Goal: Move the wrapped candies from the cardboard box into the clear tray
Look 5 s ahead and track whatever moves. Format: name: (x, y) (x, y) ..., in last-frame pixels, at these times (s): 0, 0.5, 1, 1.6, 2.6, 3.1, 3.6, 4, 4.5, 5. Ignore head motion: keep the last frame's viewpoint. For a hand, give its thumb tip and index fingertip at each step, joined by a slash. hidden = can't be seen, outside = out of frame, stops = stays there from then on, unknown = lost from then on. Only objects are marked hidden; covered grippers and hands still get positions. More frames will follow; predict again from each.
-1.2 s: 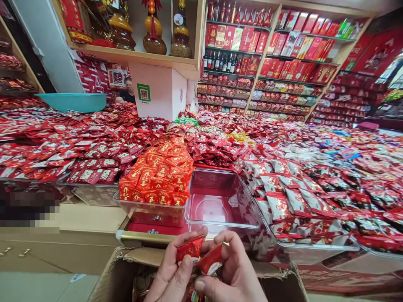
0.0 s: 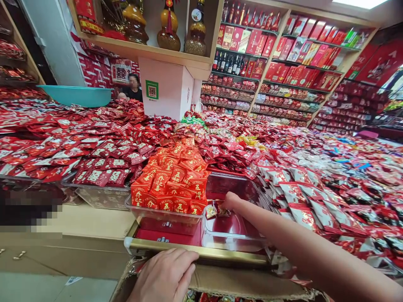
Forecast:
left hand: (192, 267)/(200, 259) (191, 268)/(200, 259) (191, 267)/(199, 262) (190, 267)/(199, 262) (184, 263)/(192, 259) (180, 270)/(190, 267) (206, 300)/(212, 284) outside/(245, 296) outside/(213, 286) outside
right hand: (219, 207)/(222, 207) (213, 209)/(214, 205) (209, 209)/(210, 206) (212, 211)/(213, 207) unknown

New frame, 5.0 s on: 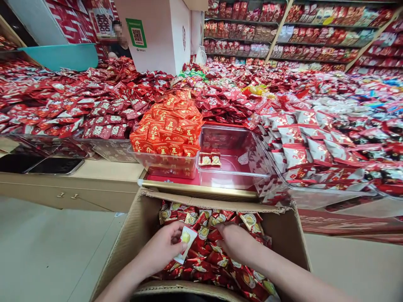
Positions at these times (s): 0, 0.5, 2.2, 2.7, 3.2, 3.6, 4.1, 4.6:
red, gold and white wrapped candy: (185, 244) (212, 233) hidden (224, 160) stops
red and gold wrapped candy: hidden hidden hidden hidden hidden (212, 225) (215, 223) (211, 207)
left hand: (187, 246)/(193, 230) (211, 246)/(215, 221) (177, 184)/(181, 181) (178, 204)/(184, 201) (188, 219)/(192, 218) (210, 216)/(209, 223) (219, 222)/(219, 216) (216, 210)/(209, 187)
right hand: (222, 243)/(219, 238) (217, 221)/(225, 230) unknown

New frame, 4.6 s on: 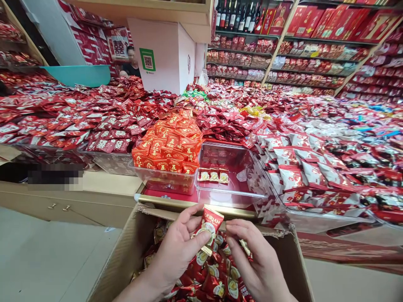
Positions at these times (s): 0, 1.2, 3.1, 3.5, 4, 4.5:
red and gold wrapped candy: (209, 227) hidden (233, 178) stops
red, gold and white wrapped candy: hidden hidden hidden (187, 245) (204, 254) (201, 265)
left hand: (214, 233)/(208, 206) (176, 202)/(180, 199) (175, 240)/(183, 223) (185, 240)/(192, 232) (208, 254)/(210, 230) (201, 254)/(198, 241)
right hand: (229, 242)/(223, 231) (224, 173)/(226, 171) (223, 257)/(214, 248) (216, 258)/(209, 251) (210, 248)/(204, 253) (210, 285)/(203, 269)

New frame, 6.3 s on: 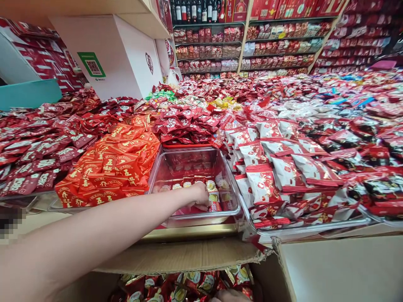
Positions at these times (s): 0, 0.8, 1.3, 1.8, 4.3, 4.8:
red and gold wrapped candy: hidden hidden hidden outside (174, 215) (176, 216)
left hand: (216, 198)/(214, 198) (218, 185)/(219, 186) outside/(187, 296) outside (189, 205)/(187, 201) (196, 238)/(201, 231)

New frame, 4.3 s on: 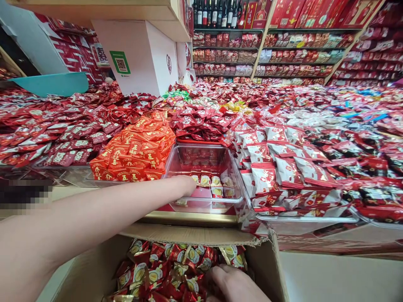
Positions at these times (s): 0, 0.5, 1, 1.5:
left hand: (195, 193)/(194, 190) (205, 208)/(208, 207) (144, 265)/(154, 260) outside
right hand: (217, 300)/(212, 293) (239, 295)/(229, 284) outside/(239, 292) outside/(240, 296)

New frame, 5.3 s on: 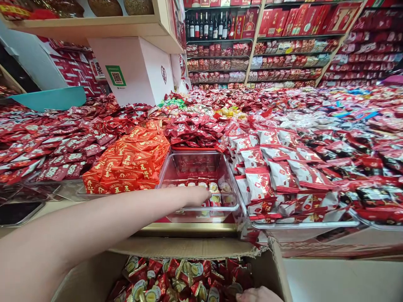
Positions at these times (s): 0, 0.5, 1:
left hand: (208, 208)/(207, 205) (214, 209)/(213, 202) outside

